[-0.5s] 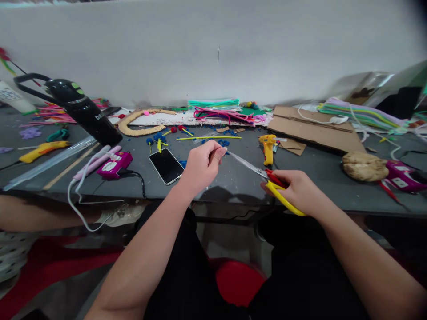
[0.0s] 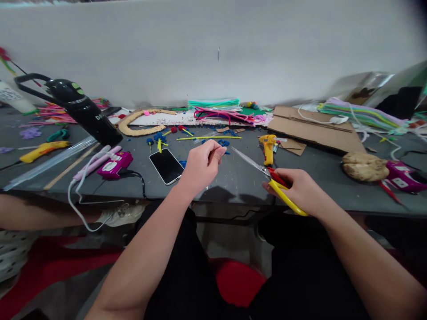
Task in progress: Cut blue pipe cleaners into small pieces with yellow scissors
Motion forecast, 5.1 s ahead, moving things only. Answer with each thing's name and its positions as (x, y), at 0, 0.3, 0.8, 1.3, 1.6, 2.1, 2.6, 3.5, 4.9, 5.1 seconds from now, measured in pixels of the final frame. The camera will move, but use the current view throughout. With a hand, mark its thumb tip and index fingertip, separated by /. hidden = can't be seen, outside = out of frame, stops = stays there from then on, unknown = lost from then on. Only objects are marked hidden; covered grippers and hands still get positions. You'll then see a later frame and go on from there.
yellow and red handled scissors: (269, 175) (267, 176) (266, 176) (266, 175) (267, 176) (267, 176) (269, 175) (266, 176) (264, 185) (264, 182)
short blue pipe cleaner piece: (227, 153) (227, 153) (227, 153) (226, 152) (226, 153) (227, 152) (226, 152) (226, 154) (187, 162) (187, 163)
left hand: (225, 149)/(221, 159) (225, 149)/(222, 159) (225, 148)/(221, 159) (225, 149)/(221, 158) (226, 149)/(221, 159) (226, 149)/(221, 159) (225, 148)/(221, 159) (225, 149)/(220, 159) (190, 156)/(181, 161) (188, 144)/(180, 153)

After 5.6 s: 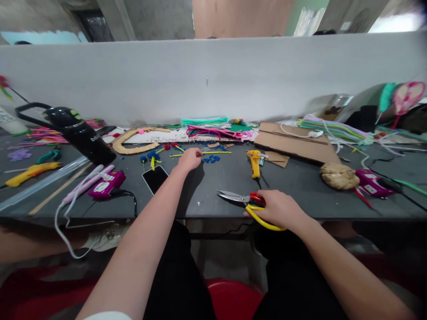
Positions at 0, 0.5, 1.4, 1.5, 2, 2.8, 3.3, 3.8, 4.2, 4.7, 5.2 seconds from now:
yellow and red handled scissors: (251, 202) (248, 205) (255, 188) stops
short blue pipe cleaner piece: hidden (205, 159) (206, 163) (207, 168) (210, 171) (212, 172) stops
left hand: (199, 160)/(202, 157) (203, 160)/(204, 160) (207, 162)/(207, 163) (208, 165)/(206, 169) (207, 172)/(209, 173) (210, 173)/(210, 176) stops
right hand: (247, 212)/(259, 205) (247, 216)/(260, 211) (251, 200)/(260, 195) (250, 201)/(259, 194) (249, 202)/(255, 192) (248, 203)/(257, 199) (248, 201)/(257, 197) (249, 201)/(259, 201) stops

